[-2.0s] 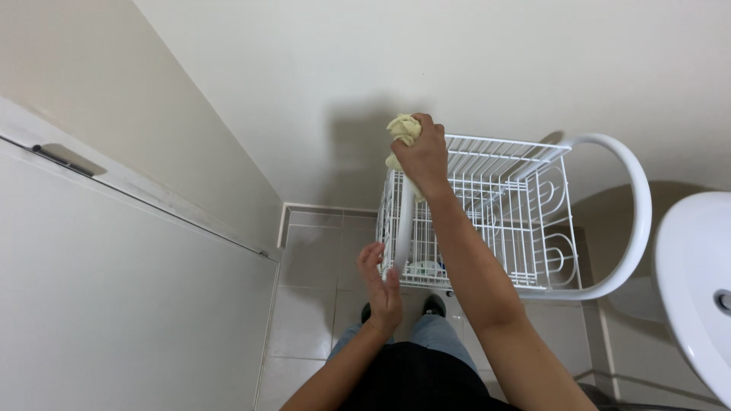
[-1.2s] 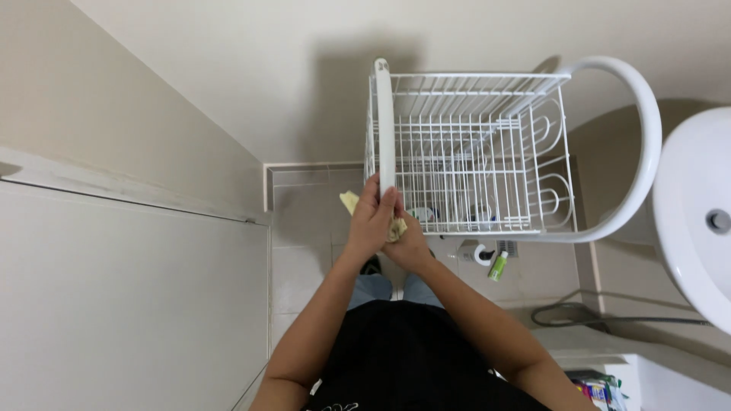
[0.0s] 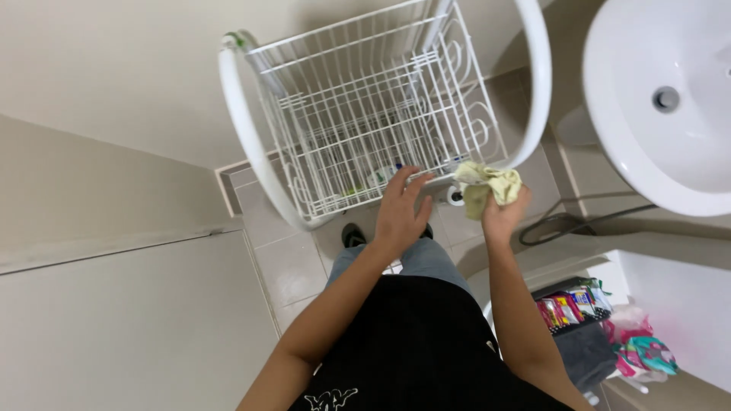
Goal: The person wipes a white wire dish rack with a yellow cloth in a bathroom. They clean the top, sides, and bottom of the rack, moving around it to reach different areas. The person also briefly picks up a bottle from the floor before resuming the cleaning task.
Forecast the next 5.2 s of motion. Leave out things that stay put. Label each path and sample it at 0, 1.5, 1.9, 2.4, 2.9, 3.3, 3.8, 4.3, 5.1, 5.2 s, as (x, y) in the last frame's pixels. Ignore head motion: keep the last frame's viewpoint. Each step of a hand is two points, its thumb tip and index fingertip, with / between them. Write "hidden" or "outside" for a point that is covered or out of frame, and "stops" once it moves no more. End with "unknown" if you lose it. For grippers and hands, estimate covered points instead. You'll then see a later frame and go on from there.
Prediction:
yellow cloth: (487, 186) (518, 19) (505, 25) (541, 140) (540, 141) (562, 152) (568, 190) (478, 299) (367, 230) (360, 221)
white wire rack: (365, 126) (349, 129) (348, 142) (365, 124) (376, 124) (391, 134) (334, 105) stops
left hand: (428, 196)/(432, 173) (425, 200)/(423, 179) (421, 211)/(418, 198) (435, 200)/(431, 177) (326, 231)/(303, 224) (337, 226)/(328, 210) (338, 236)/(314, 221) (369, 292)/(365, 279) (328, 215)/(327, 202) (321, 208)/(322, 191)
right hand: (493, 189)/(506, 183) (511, 0)/outside outside (522, 150)/(556, 125) (531, 138)/(553, 132) (554, 145)/(561, 138) (552, 181)/(567, 175) (460, 305)/(482, 288) (361, 235)/(367, 228) (355, 227)/(358, 220)

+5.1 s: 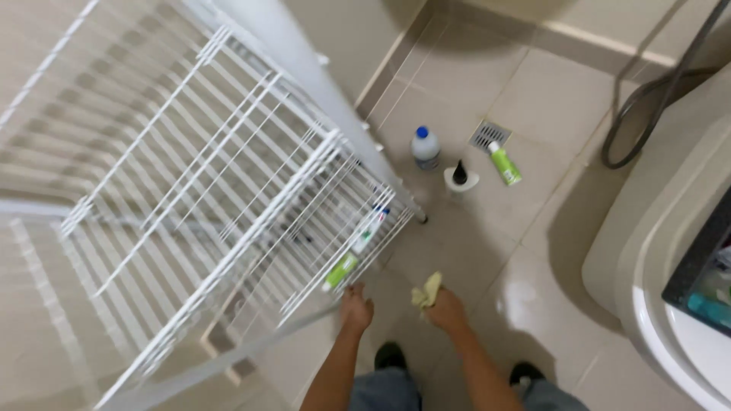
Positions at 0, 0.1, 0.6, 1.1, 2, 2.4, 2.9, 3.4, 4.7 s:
yellow cloth: (427, 292) (412, 285) (387, 263) (392, 276) (419, 309) (431, 316) (442, 318) (478, 306) (500, 331)
white shampoo bottle with blue cap: (369, 231) (369, 231) (369, 231) (369, 231) (416, 253) (418, 249) (418, 261) (465, 308) (494, 318)
green tube with white cap: (339, 272) (339, 272) (357, 292) (383, 288) (438, 289) (457, 290) (462, 298) (498, 291) (536, 328)
left hand: (369, 300)/(362, 284) (362, 295)/(354, 274) (368, 293)/(361, 266) (365, 298)/(357, 279) (394, 279)/(379, 256) (403, 266)/(378, 256) (404, 276)/(394, 288) (446, 326)/(442, 325) (475, 338)/(466, 325)
right hand: (420, 303)/(429, 290) (407, 296)/(409, 285) (386, 276)/(391, 257) (388, 286)/(390, 270) (421, 293)/(416, 291) (447, 295)/(434, 294) (466, 297)/(444, 297) (497, 294)/(481, 289) (525, 330)/(521, 331)

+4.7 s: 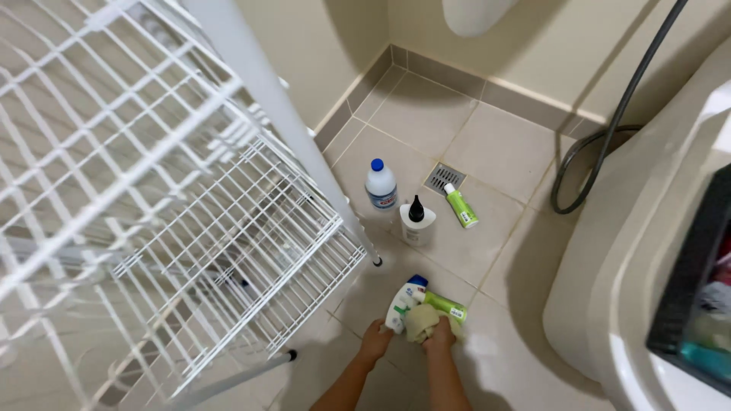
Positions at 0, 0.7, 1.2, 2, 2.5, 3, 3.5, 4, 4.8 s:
yellow cloth: (420, 322) (363, 327) (311, 318) (302, 355) (236, 405) (327, 309) (229, 392) (308, 316) (288, 313)
white wire rack: (171, 194) (171, 194) (171, 194) (141, 344) (141, 340) (127, 346) (121, 345) (170, 335) (168, 350)
white shampoo bottle with blue cap: (404, 305) (350, 368) stops
green tube with white cap: (445, 307) hidden hidden (354, 388) stops
left hand: (391, 330)/(383, 320) outside outside outside outside outside outside outside/(230, 399) (244, 410)/(222, 391)
right hand: (443, 315)/(441, 318) (369, 321)/(376, 310) (306, 313)/(320, 299) (311, 388)/(298, 368) outside (327, 328)/(328, 307) outside (306, 334)/(318, 323) (288, 340)/(295, 305)

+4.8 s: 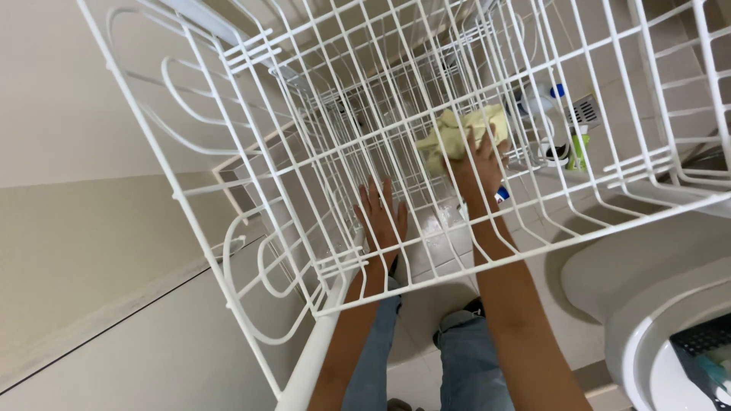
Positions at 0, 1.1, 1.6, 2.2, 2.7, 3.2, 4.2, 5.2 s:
yellow cloth: (465, 134) (474, 117) (435, 153) (455, 170) (461, 176) (460, 182) (459, 216) (460, 215)
white wire rack: (400, 131) (402, 134) (406, 132) (419, 113) (421, 109) (421, 115) (414, 130) (413, 138)
left hand: (403, 202)/(389, 178) (406, 192)/(390, 171) (413, 200)/(398, 175) (412, 209)/(406, 194) (408, 215)/(407, 202) (404, 221)/(409, 209) (399, 249)/(411, 239) (401, 254)/(411, 246)
right hand: (453, 160)/(476, 130) (472, 134)/(480, 109) (429, 181)/(419, 161) (470, 197)/(463, 175) (482, 189)/(475, 181) (483, 200)/(476, 190) (481, 232)/(472, 217) (481, 232)/(473, 214)

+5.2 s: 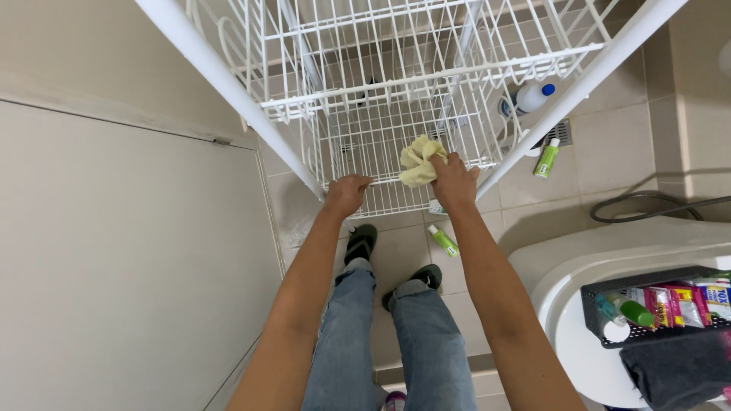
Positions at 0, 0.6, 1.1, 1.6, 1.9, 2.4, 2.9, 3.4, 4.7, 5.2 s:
yellow cloth: (421, 160) (420, 159) (421, 158) (445, 142) (386, 159) (446, 157) (451, 160) (392, 177) (454, 163) (425, 140)
white wire rack: (400, 86) (398, 83) (397, 79) (401, 84) (406, 88) (395, 88) (390, 92) (404, 96) (374, 94) (370, 93)
left hand: (363, 183)/(374, 180) (362, 184)/(372, 181) (362, 182)/(372, 179) (369, 184)/(375, 182) (369, 187)/(369, 178) (366, 186)/(367, 164) (365, 183)/(368, 165) (371, 183)/(372, 166) (455, 184)/(455, 168) (426, 154)/(420, 131)
right hand: (436, 179)/(432, 160) (434, 175)/(433, 158) (434, 174)/(432, 157) (450, 165)/(452, 151) (383, 188)/(377, 176) (425, 182)/(428, 172) (454, 182)/(457, 178) (396, 204)/(400, 177) (496, 169)/(510, 162) (492, 170)/(505, 164)

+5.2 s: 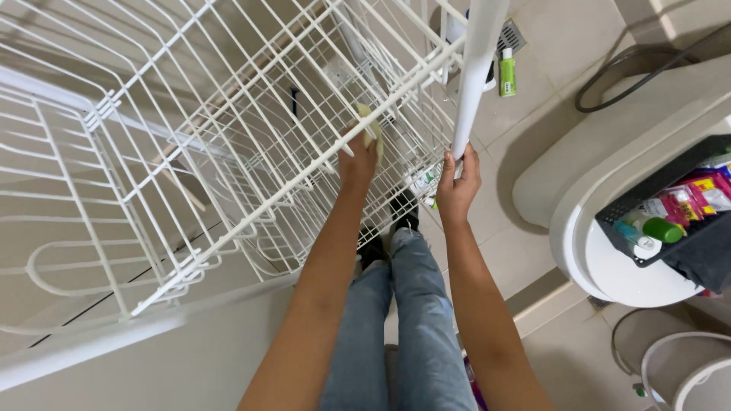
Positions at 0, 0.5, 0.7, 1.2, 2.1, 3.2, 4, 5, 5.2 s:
yellow cloth: (370, 131) (401, 155) (399, 143) (399, 144) (400, 154) (399, 159) (344, 144) (395, 159) (406, 159)
white wire rack: (274, 143) (271, 155) (270, 155) (272, 159) (274, 163) (273, 162) (272, 152) (284, 156) (285, 158)
left hand: (378, 145)/(360, 125) (402, 162)/(401, 147) (404, 154)/(402, 144) (404, 156)/(401, 148) (416, 169)/(415, 161) (414, 163)/(412, 161) (337, 142)/(335, 146) (411, 169)/(413, 164) (412, 176)/(413, 171)
right hand: (446, 153)/(457, 140) (441, 160)/(452, 147) (441, 160)/(452, 147) (442, 163)/(453, 151) (443, 165)/(452, 157) (443, 165)/(450, 158) (442, 165)/(450, 156) (437, 171)/(443, 161) (436, 171)/(443, 160)

